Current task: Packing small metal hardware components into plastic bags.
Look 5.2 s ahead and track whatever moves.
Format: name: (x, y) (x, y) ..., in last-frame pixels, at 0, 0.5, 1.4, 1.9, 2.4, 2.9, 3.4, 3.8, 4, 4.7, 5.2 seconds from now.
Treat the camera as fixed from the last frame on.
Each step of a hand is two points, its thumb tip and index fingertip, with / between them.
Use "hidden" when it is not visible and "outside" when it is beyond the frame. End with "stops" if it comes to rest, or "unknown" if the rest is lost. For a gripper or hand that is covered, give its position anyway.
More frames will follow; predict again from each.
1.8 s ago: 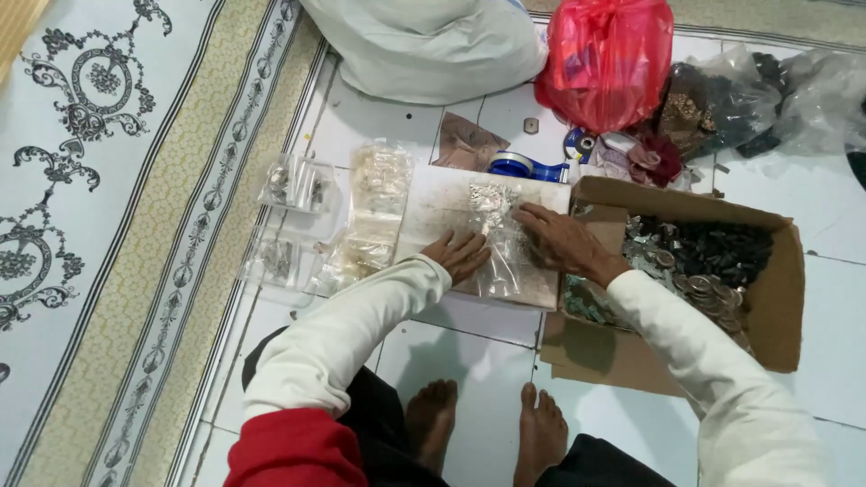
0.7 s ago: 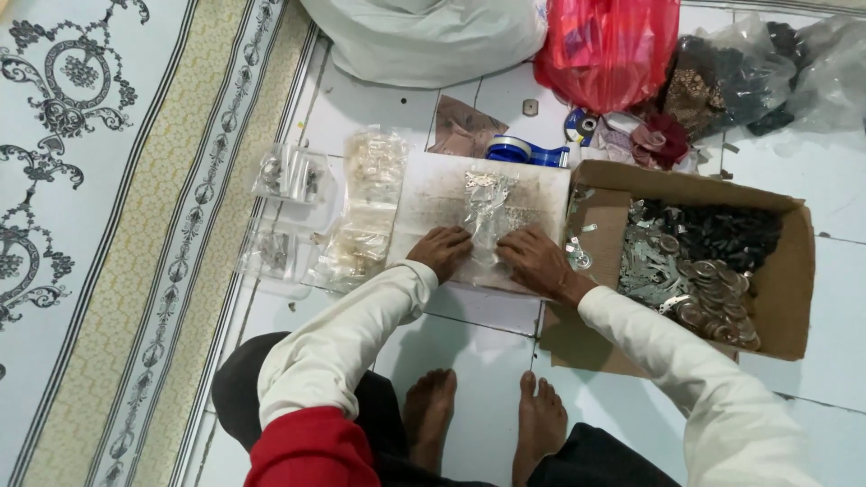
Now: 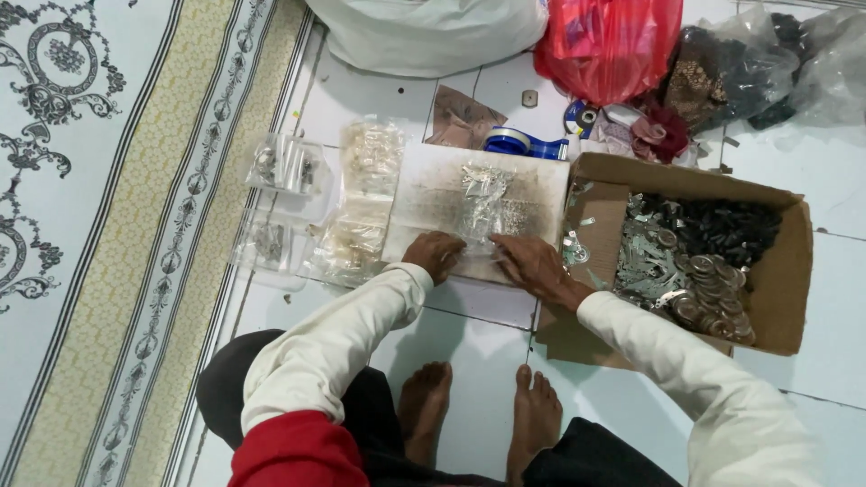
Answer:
clear plastic bag of metal parts: (483, 212) (481, 211) (482, 207) (487, 158) (494, 132) (488, 204) stops
left hand: (456, 255)/(460, 248) (454, 240)/(450, 236) (460, 252)/(463, 244) (470, 149)/(466, 149) (472, 135)/(473, 126) (466, 244)/(472, 237) (469, 251)/(469, 244) (472, 247)/(464, 247) (467, 234)/(471, 229) (476, 240)/(475, 241) (468, 243)/(473, 234)
right hand: (501, 258)/(492, 238) (490, 240)/(511, 210) (489, 257)/(491, 240) (505, 145)/(508, 151) (518, 120)/(515, 120) (505, 246)/(500, 236) (496, 257)/(489, 243) (497, 247)/(494, 244) (503, 237)/(500, 229) (499, 245)/(499, 241) (499, 243)/(504, 241)

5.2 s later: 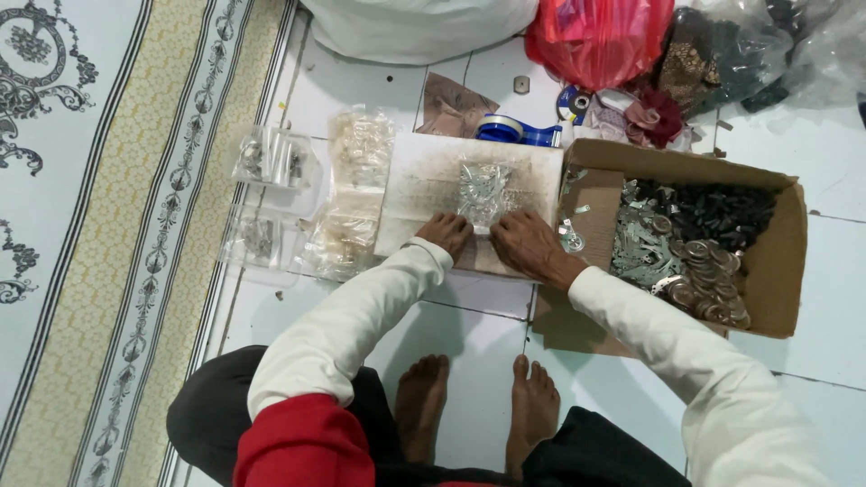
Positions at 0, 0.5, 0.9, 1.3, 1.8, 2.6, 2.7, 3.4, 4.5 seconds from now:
left hand: (462, 238)/(468, 228) (464, 220)/(460, 210) (469, 229)/(466, 223) (468, 220)/(465, 214) (462, 209)/(462, 202) (491, 233)/(490, 206) (493, 237)/(489, 214) (485, 237)/(485, 211) (481, 239)/(482, 212)
right hand: (494, 240)/(500, 237) (502, 220)/(503, 214) (495, 235)/(498, 223) (492, 224)/(496, 221) (505, 204)/(507, 197) (501, 206)/(503, 201) (496, 200)/(489, 176) (537, 138)/(537, 130) (551, 149)/(564, 155)

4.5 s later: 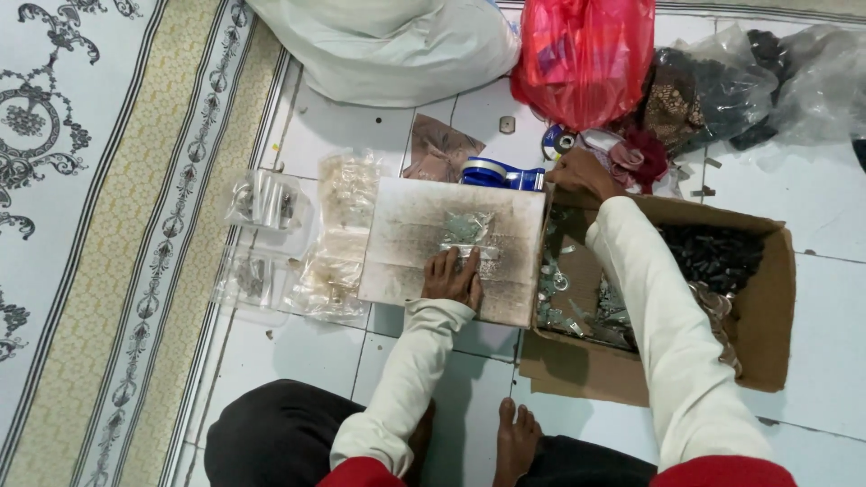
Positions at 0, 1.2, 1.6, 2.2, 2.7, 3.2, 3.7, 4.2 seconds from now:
left hand: (478, 274)/(479, 248) (479, 274)/(479, 247) (477, 271)/(478, 245) (483, 270)/(482, 245) (480, 268)/(483, 247) (480, 270)/(479, 250) (479, 264)/(480, 242) (465, 250)/(446, 223)
right hand: (547, 179)/(559, 183) (548, 180)/(548, 163) (567, 127)/(568, 104) (475, 239)/(460, 219) (477, 241)/(460, 219) (465, 222)/(455, 207) (474, 194)/(465, 178) (483, 244)/(504, 237)

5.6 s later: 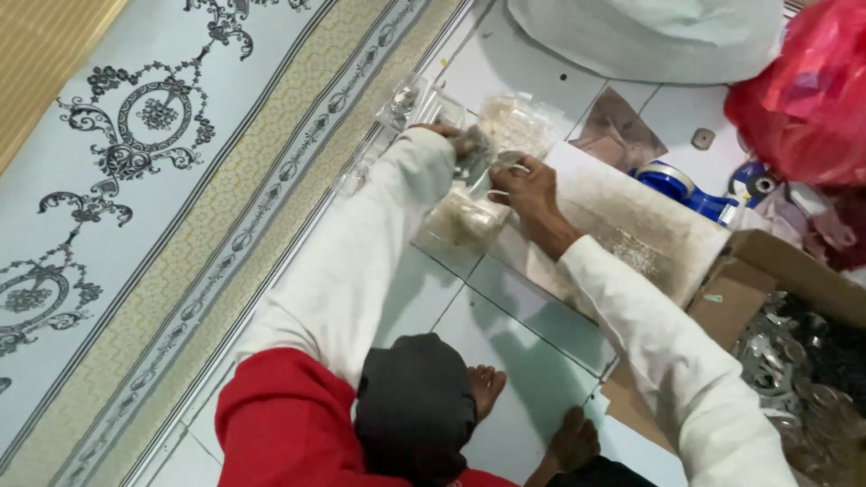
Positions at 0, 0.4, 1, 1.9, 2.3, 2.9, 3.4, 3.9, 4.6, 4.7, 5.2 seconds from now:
clear plastic bag of metal parts: (474, 154) (408, 222) (410, 221) (390, 202) stops
flat silver metal piece: hidden hidden hidden hidden hidden hidden hidden (775, 380) (583, 176) (569, 177) (561, 173)
flat silver metal piece: hidden hidden hidden hidden hidden hidden hidden hidden (642, 204) (611, 199) (582, 179)
left hand: (480, 153)/(470, 138) (388, 241)/(390, 237) (389, 199)/(389, 197) (690, 325)/(692, 328) (739, 393)/(738, 393) (753, 400)/(746, 405) (765, 397)/(764, 400) (760, 365)/(768, 362) (568, 171)/(569, 165) (556, 168)/(558, 163) (549, 162)/(548, 155)
right hand: (492, 173)/(503, 165) (422, 228)/(428, 222) (437, 254)/(435, 246) (788, 367)/(790, 358) (797, 438)/(795, 418) (807, 429)/(796, 422) (846, 444)/(829, 426) (848, 430)/(844, 406) (640, 212)/(647, 195) (613, 205)/(621, 189) (604, 182)/(605, 171)

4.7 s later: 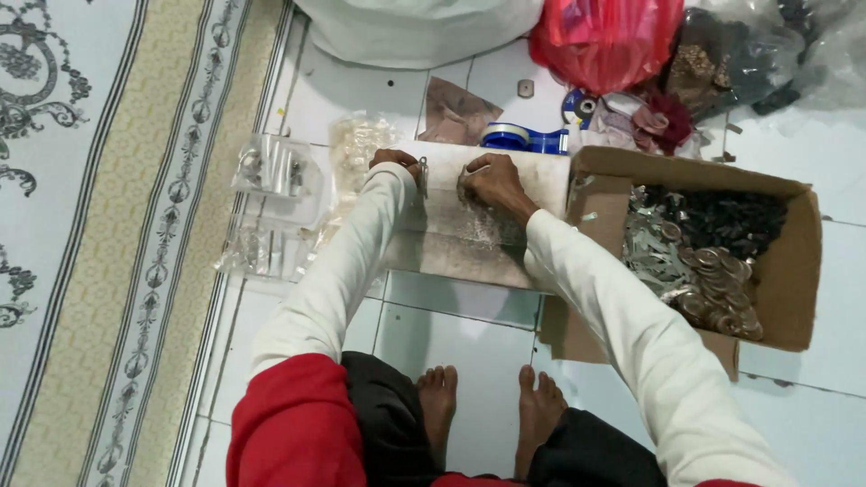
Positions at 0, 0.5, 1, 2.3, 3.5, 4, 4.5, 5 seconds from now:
flat silver metal piece: (424, 176) (415, 176) (412, 174) (403, 192) stops
flat silver metal piece: (463, 183) (430, 175) (425, 171) (418, 192) stops
flat silver metal piece: hidden hidden hidden hidden (609, 234) (425, 162) (434, 185) (429, 186)
flat silver metal piece: hidden hidden hidden hidden (658, 230) (520, 196) (446, 186) (441, 197)
left hand: (417, 170)/(417, 165) (408, 167)/(405, 161) (415, 180)/(419, 169) (618, 285)/(614, 284) (618, 236)/(613, 233) (431, 174)/(426, 171) (429, 193)/(428, 191) (436, 182)/(429, 183)
right hand: (466, 187)/(468, 170) (448, 171)/(447, 161) (429, 175)/(431, 164) (663, 306)/(664, 289) (660, 227)/(664, 232) (523, 198)/(528, 188) (447, 192)/(451, 183) (542, 181)/(542, 172)

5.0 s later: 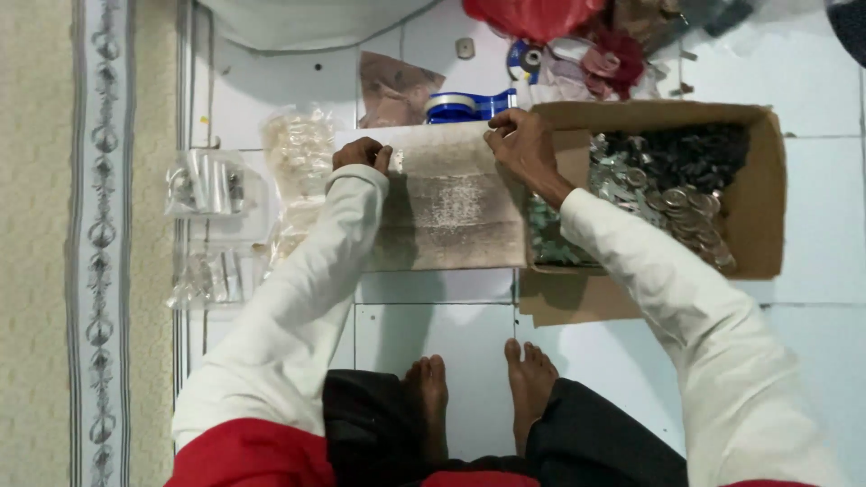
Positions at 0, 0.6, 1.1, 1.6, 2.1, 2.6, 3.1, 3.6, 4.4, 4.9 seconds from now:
flat silver metal piece: hidden hidden hidden (617, 208) (432, 149) (395, 157) (400, 170) stops
flat silver metal piece: hidden hidden hidden (666, 197) (521, 186) (416, 166) stops
left hand: (388, 155)/(382, 157) (600, 235)/(597, 231) (602, 231)/(600, 232) (594, 207)/(596, 207) (420, 152)/(421, 147) (393, 161)/(393, 159) (388, 152)/(384, 151) (518, 182)/(517, 185) (580, 240)/(582, 238) (571, 209)/(582, 200)
right hand: (495, 135)/(493, 124) (645, 229)/(647, 233) (639, 229)/(639, 233) (658, 209)/(660, 199) (521, 189)/(525, 179) (413, 165)/(422, 156) (435, 139)/(447, 132) (603, 190)/(602, 176) (622, 238)/(618, 234) (641, 208)/(637, 204)

